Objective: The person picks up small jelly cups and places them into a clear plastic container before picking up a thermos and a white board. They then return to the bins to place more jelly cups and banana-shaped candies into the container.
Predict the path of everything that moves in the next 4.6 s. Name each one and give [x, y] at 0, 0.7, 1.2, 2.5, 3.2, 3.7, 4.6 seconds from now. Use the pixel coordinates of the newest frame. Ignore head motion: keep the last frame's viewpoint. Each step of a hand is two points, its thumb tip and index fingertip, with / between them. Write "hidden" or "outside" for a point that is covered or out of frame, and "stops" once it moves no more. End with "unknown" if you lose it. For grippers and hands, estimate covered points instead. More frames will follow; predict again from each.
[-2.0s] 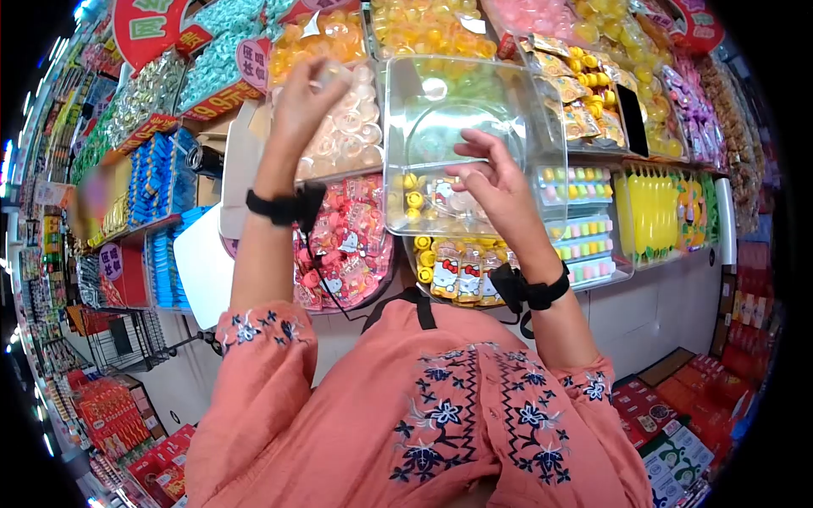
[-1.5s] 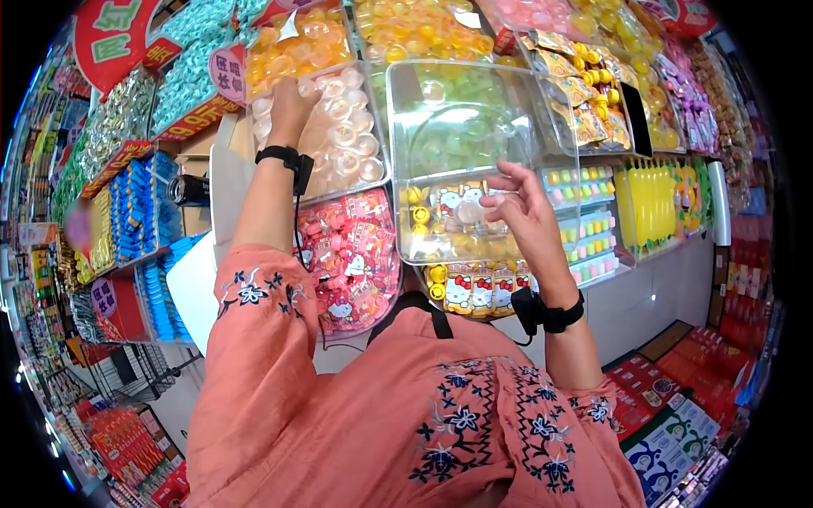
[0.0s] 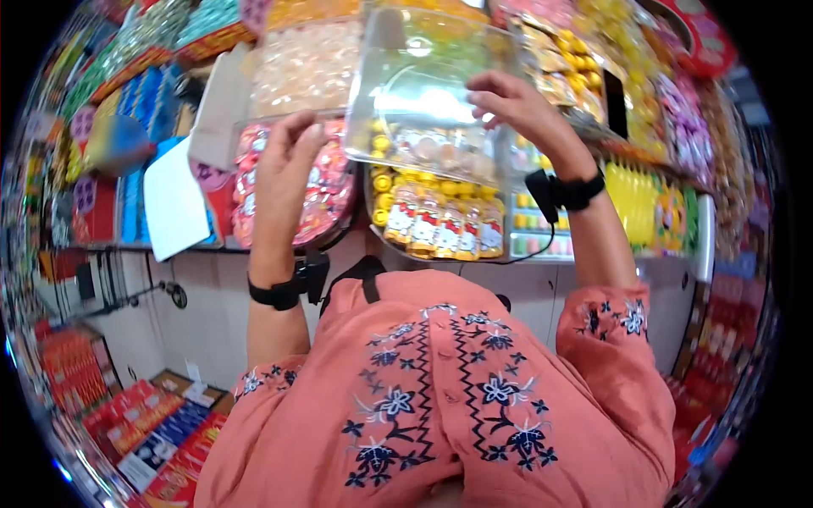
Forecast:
pale peach jelly cup: hidden hidden [457, 96] [509, 153] [393, 95] [352, 85] [351, 82]
left hand: [316, 128]/[316, 115] [330, 110]/[330, 95] [331, 96]/[336, 85] [453, 134]/[456, 112] [373, 112]/[370, 83] [324, 78]/[333, 62] [333, 84]/[338, 62]
right hand: [473, 96]/[468, 91] [470, 143]/[471, 130] [448, 81]/[453, 94] [538, 149]/[502, 141] [427, 88]/[398, 86] [379, 85]/[359, 75] [371, 87]/[359, 73]

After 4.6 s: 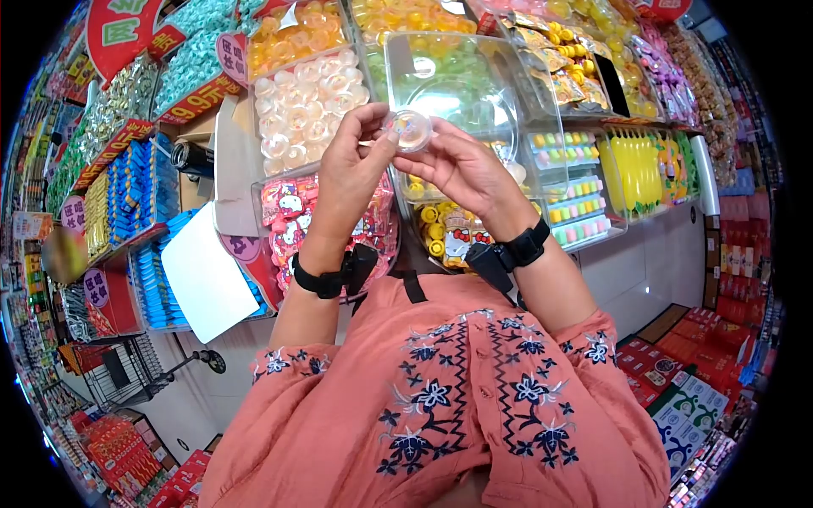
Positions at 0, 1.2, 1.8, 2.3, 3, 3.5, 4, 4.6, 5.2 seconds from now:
pale peach jelly cup: [409, 130] [278, 61] [283, 78] hidden hidden hidden hidden hidden hidden
pale peach jelly cup: [489, 174] [489, 174] [489, 174] [489, 174] [512, 151] [534, 130] [497, 154] [473, 165] [333, 81]
left hand: [395, 135]/[387, 109] [289, 65]/[270, 53] [288, 76]/[271, 67] [372, 14]/[366, 3] [497, 185]/[481, 161] [538, 145]/[521, 118] [496, 180]/[475, 122] [474, 193]/[458, 135] [346, 93]/[325, 62]
right hand: [433, 132]/[410, 116] [459, 115]/[437, 110] [472, 125]/[452, 121] [556, 126]/[538, 117] [600, 171]/[583, 165] [582, 152]/[564, 144] [506, 133]/[476, 128] [485, 138]/[454, 138] [488, 129]/[457, 132]

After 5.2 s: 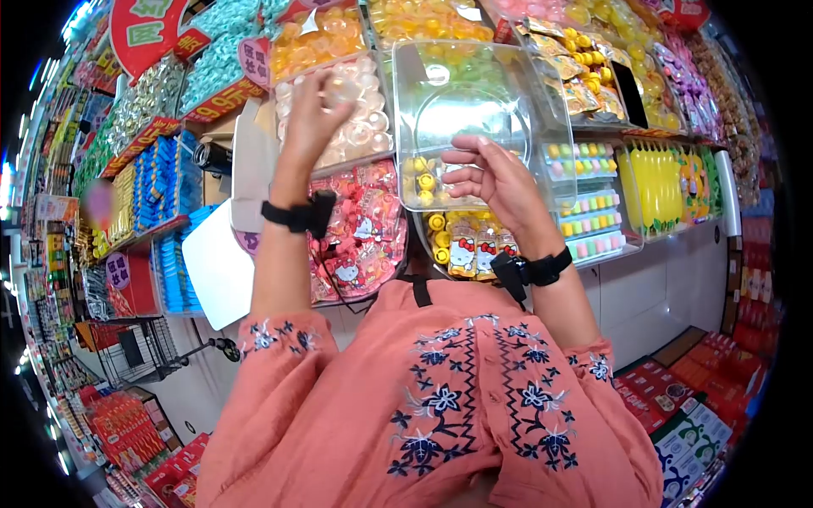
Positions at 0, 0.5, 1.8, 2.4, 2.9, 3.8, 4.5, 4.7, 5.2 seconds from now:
pale peach jelly cup: [338, 91] [277, 78] hidden hidden hidden hidden hidden hidden hidden
pale peach jelly cup: [527, 185] [527, 185] [527, 185] [531, 187] [517, 182] [495, 168] [459, 161] [455, 159] [441, 171]
left hand: [351, 103]/[331, 73] [288, 81]/[267, 73] [535, 135]/[526, 111] [531, 195]/[531, 174] [523, 177]/[517, 167] [476, 171]/[484, 153] [448, 180]/[442, 149] [446, 181]/[436, 143] [443, 189]/[442, 147]
right hand: [485, 139]/[456, 143] [502, 143]/[478, 146] [602, 166]/[593, 149] [620, 209]/[610, 192] [602, 200]/[591, 186] [513, 158]/[504, 166] [486, 151]/[474, 156] [481, 147]/[474, 158] [455, 144]/[457, 158]

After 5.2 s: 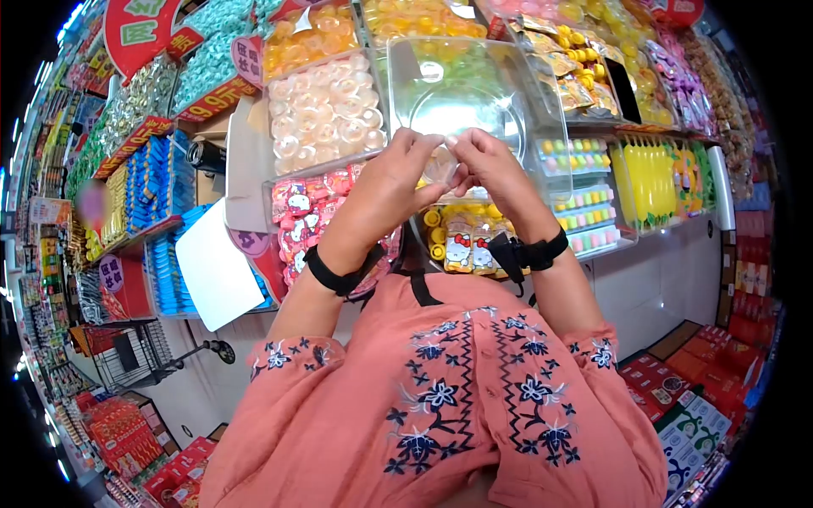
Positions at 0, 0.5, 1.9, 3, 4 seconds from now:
pale peach jelly cup: [438, 165] [306, 77] hidden hidden hidden
pale peach jelly cup: [468, 176] [468, 176] [468, 176] [533, 123] [473, 154]
left hand: [440, 183]/[439, 141] [321, 79]/[295, 69] [492, 143]/[491, 121] [541, 117]/[535, 116] [474, 177]/[460, 145]
right hand: [452, 138]/[453, 152] [487, 131]/[476, 143] [562, 160]/[553, 141] [574, 153]/[551, 149] [505, 161]/[480, 144]

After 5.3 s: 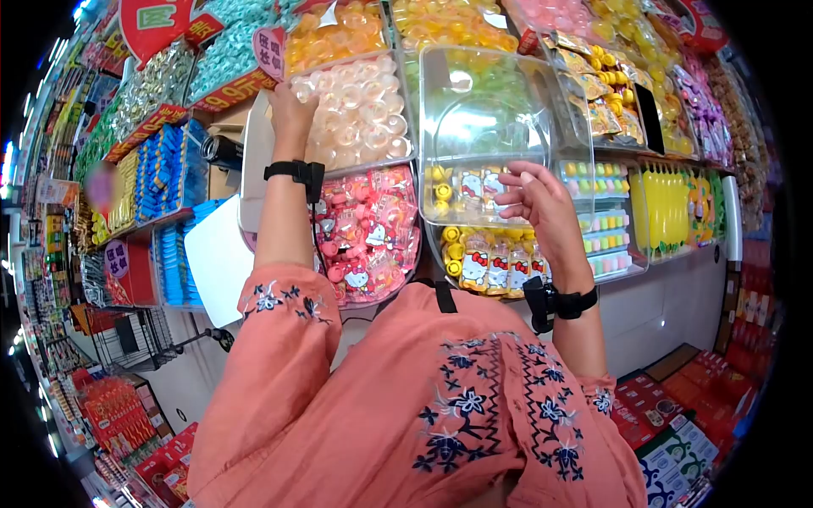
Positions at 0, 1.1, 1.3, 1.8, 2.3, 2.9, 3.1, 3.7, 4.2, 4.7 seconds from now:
clear plastic container: [498, 135] [498, 135] [498, 135] [504, 136] [558, 109] [685, 220] [688, 231] [623, 184] [530, 185] [507, 141]
left hand: [316, 96]/[288, 82] [299, 82]/[288, 78] [346, 85]/[334, 73] [436, 185]/[430, 164] [487, 253]/[475, 204] [633, 318]/[655, 285] [633, 323]/[656, 288] [554, 319]/[556, 280] [446, 314]/[446, 285] [446, 262]/[443, 239]
right hand: [527, 176]/[511, 168] [554, 175]/[541, 167] [598, 182]/[586, 171] [590, 205]/[585, 203] [656, 232]/[652, 216] [698, 309]/[699, 290] [698, 318]/[700, 300] [683, 281]/[681, 255] [659, 289]/[648, 254] [650, 284]/[634, 260]

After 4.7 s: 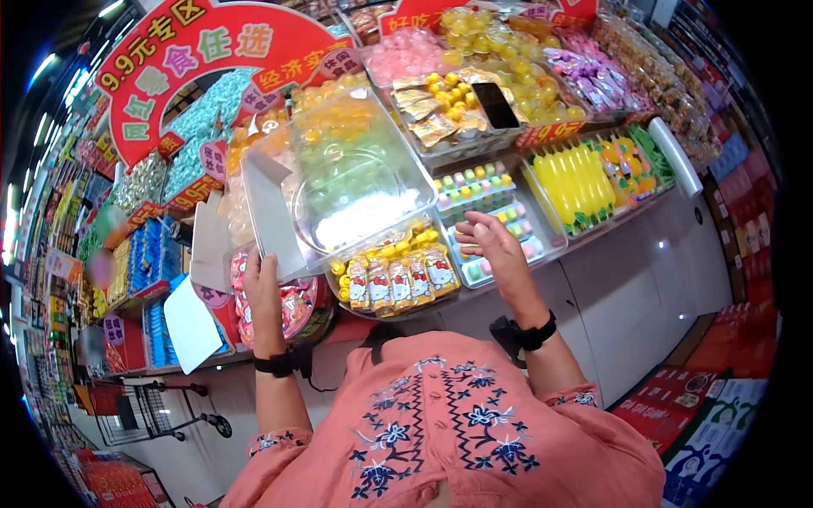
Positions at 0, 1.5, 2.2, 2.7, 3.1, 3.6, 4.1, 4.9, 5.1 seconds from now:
clear plastic container: [340, 178] [315, 171] [437, 195] [541, 217] [597, 209] [592, 190] [574, 184] [533, 190] [533, 190]
left hand: [269, 255]/[273, 244] [247, 258]/[248, 248] [331, 255]/[331, 236] [459, 248]/[460, 220] [407, 246]/[406, 231] [386, 253]/[385, 238] [356, 261]/[352, 250] [178, 251]/[163, 248] [187, 243]/[174, 234]
right hand: [480, 226]/[466, 217] [493, 255]/[481, 249] [559, 262]/[535, 249] [608, 296]/[603, 277] [639, 282]/[636, 272] [623, 252]/[618, 247] [612, 240]/[609, 240] [572, 281]/[583, 285] [541, 302]/[553, 301]

